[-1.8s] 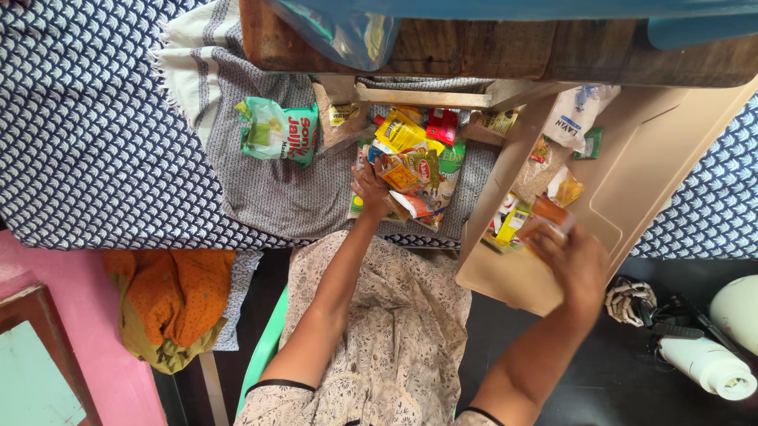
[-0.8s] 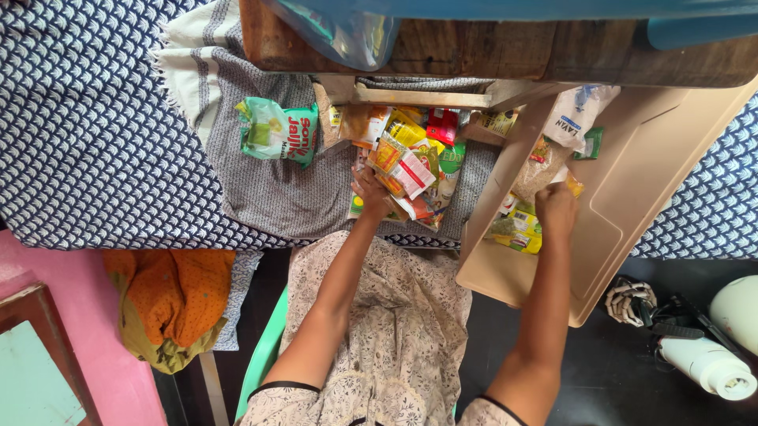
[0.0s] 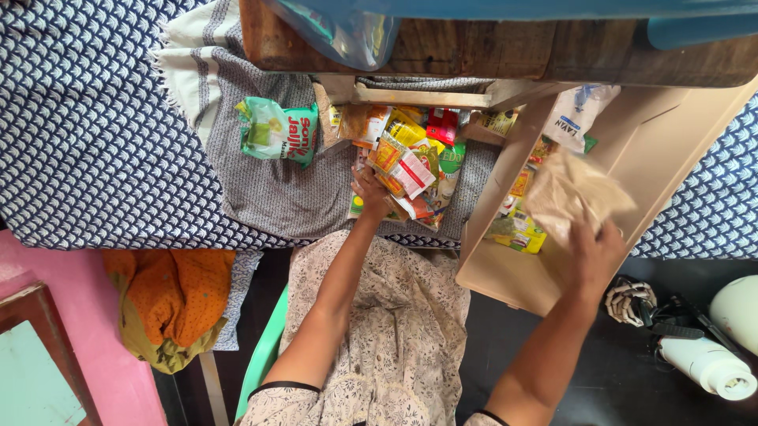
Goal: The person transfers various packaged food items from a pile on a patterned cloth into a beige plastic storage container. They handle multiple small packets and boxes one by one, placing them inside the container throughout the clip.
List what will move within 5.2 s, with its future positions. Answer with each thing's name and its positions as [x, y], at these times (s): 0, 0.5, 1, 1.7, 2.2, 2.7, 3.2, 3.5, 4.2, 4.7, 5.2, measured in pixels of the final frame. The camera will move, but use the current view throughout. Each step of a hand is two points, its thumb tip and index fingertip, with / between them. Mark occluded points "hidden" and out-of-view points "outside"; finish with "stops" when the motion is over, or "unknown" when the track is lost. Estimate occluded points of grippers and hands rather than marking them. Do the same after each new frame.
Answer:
clear bag of brown grains: [572, 196] [385, 161] [362, 163] stops
bunch of white and yellow sachets: [514, 227] [514, 227] [514, 227] [523, 218] [522, 204] [559, 207] [388, 172] [362, 150] [337, 176] stops
left hand: [405, 192]/[389, 164] [401, 184]/[387, 157] [400, 180]/[390, 156] [395, 177]/[389, 156] [393, 177]/[389, 157] [393, 177]/[387, 157] [392, 173]/[373, 153] [369, 171]/[369, 151] [383, 173]/[376, 158] stops
right hand: [578, 222]/[580, 218] [394, 193]/[401, 188] [534, 192]/[533, 191] [493, 196]/[506, 169] [509, 192]/[530, 164] [570, 230]/[576, 199] [410, 218]/[405, 177] [367, 191]/[361, 152] [530, 208]/[534, 196] [485, 216]/[494, 184] [482, 231]/[495, 192]

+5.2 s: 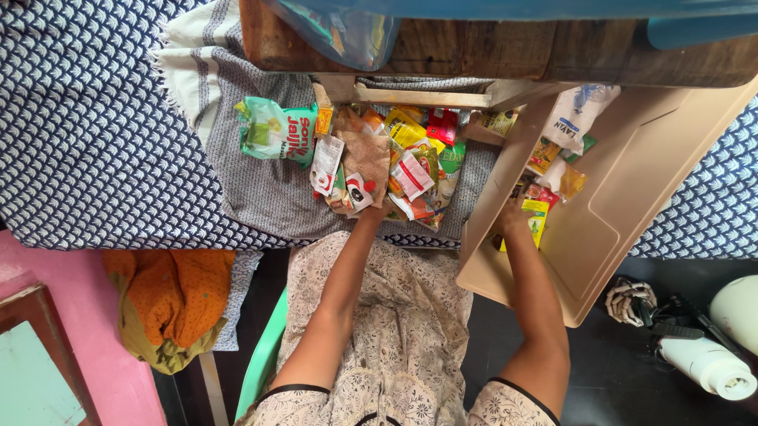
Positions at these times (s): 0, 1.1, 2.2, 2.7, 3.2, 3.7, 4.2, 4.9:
bunch of red, green and silver sachets: [523, 215] [528, 221] [401, 147] stops
yellow packet with green fruit picture: hidden [499, 243] [499, 243] [500, 243] [552, 202] [411, 207] [373, 173] [348, 177]
left hand: [386, 172]/[382, 159] [391, 173]/[390, 162] [390, 178]/[393, 169] [392, 178]/[397, 171] [392, 179]/[399, 173] [392, 190]/[395, 186] [377, 207]/[369, 199] [417, 208]/[405, 160]
right hand: [484, 231]/[496, 192] [548, 240]/[541, 216] [504, 222]/[537, 184] [492, 223]/[500, 207] [569, 204]/[578, 193] [441, 231]/[435, 211] [387, 199]/[395, 174] [519, 200]/[526, 182]

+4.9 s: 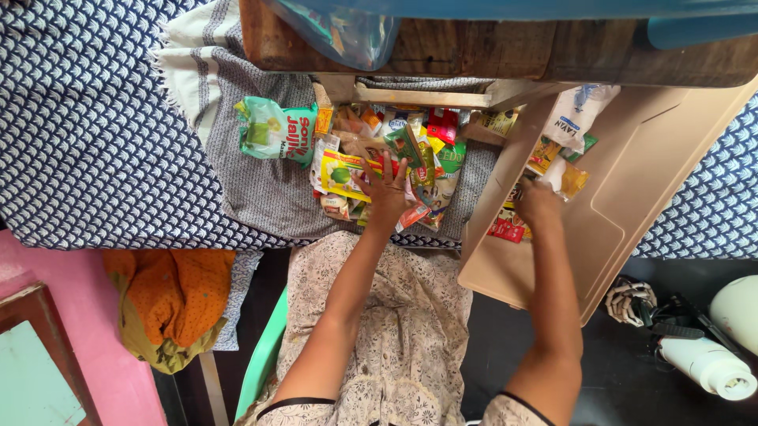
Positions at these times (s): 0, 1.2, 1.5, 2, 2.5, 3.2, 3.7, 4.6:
yellow packet with green fruit picture: [348, 176] [348, 176] [348, 176] [348, 176] [317, 188] stops
bunch of red and brown sachets: [509, 220] [543, 193] [531, 209] [481, 204] [381, 153] [395, 162] stops
bunch of orange-yellow spice packets: [542, 156] [542, 156] [542, 156] [542, 156] [542, 156] [542, 156] [540, 151] [479, 189]
left hand: [418, 208]/[406, 159] [419, 207]/[404, 159] [419, 206]/[404, 159] [417, 197]/[405, 160] [376, 195]/[346, 160] [412, 195]/[397, 157] [416, 204]/[395, 155] [408, 201]/[396, 159]
right hand: [520, 199]/[527, 181] [552, 184]/[562, 172] [539, 198]/[542, 190] [497, 215]/[511, 204] [398, 161]/[410, 148] [566, 166]/[566, 158] [527, 131]/[552, 134] [476, 228]/[494, 215]

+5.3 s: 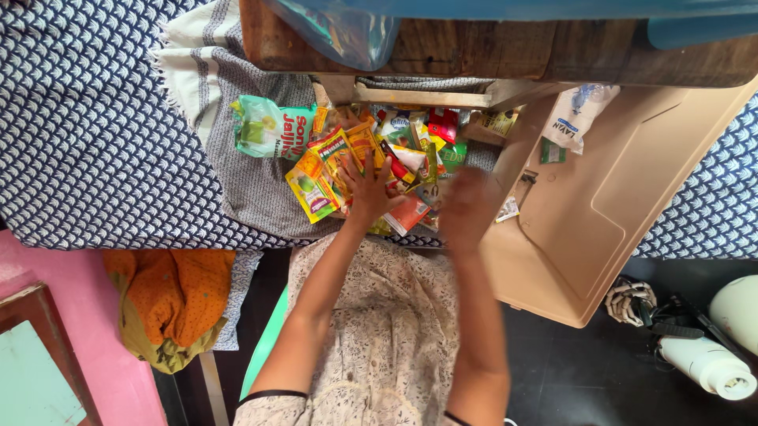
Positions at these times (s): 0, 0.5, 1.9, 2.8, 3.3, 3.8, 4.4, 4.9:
white bag with blue print: [576, 116] [576, 115] [450, 255] [456, 161] stops
right hand: [452, 181]/[457, 173] [581, 126]/[569, 126] [474, 271]/[487, 269] [511, 225]/[539, 205] [528, 133]/[569, 127] [541, 145]/[552, 144] [492, 217]/[497, 211] [490, 227]/[491, 220]

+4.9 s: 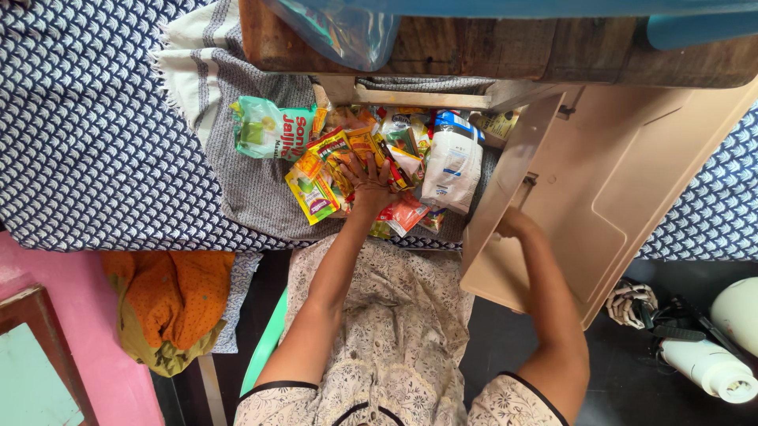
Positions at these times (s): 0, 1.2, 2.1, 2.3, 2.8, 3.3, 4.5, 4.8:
small green sachet: hidden [426, 219] [424, 178] [413, 170] [403, 197] stops
white and lime-green sachets: hidden [414, 178] [411, 164] [425, 158] [427, 167] stops
red sachet with food picture: hidden hidden [344, 191] [343, 191] [367, 213] [370, 217] [391, 241] [412, 235]
left hand: [406, 195]/[390, 155] [386, 203]/[384, 165] [339, 197]/[338, 190] [333, 200]/[333, 188] [353, 220]/[351, 211] [362, 230]/[357, 220] [378, 243]/[383, 233] [391, 237]/[394, 225]
right hand: [489, 227]/[490, 220] [421, 212]/[431, 212] [417, 187]/[442, 165] [421, 183]/[438, 164] [415, 216]/[419, 207] [407, 226]/[408, 211] [398, 249]/[411, 227] [433, 235]/[433, 226]

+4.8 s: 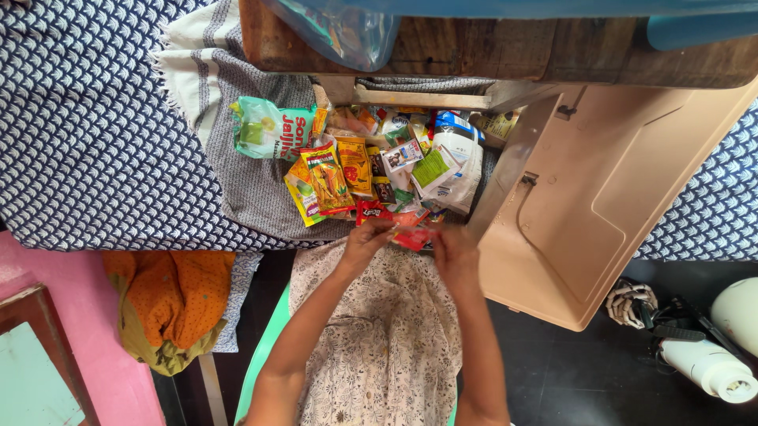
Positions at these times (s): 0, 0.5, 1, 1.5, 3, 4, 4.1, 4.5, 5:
red sachet with food picture: [411, 234] [416, 218] [420, 220] [427, 227] [422, 285] [423, 236] [423, 230] [428, 218] [421, 229]
left hand: [390, 236]/[393, 225] [391, 221]/[386, 209] [392, 225]/[394, 220] [407, 239]/[410, 228] [392, 294]/[403, 284] [396, 240]/[401, 223] [396, 231]/[401, 215] [404, 221]/[409, 207] [406, 233]/[410, 217]
right hand: [433, 235]/[432, 226] [446, 213]/[445, 211] [450, 208]/[450, 212] [451, 209]/[453, 206] [449, 271]/[448, 268] [440, 249]/[456, 235] [440, 242]/[455, 229] [445, 224]/[457, 213] [442, 225]/[446, 222]

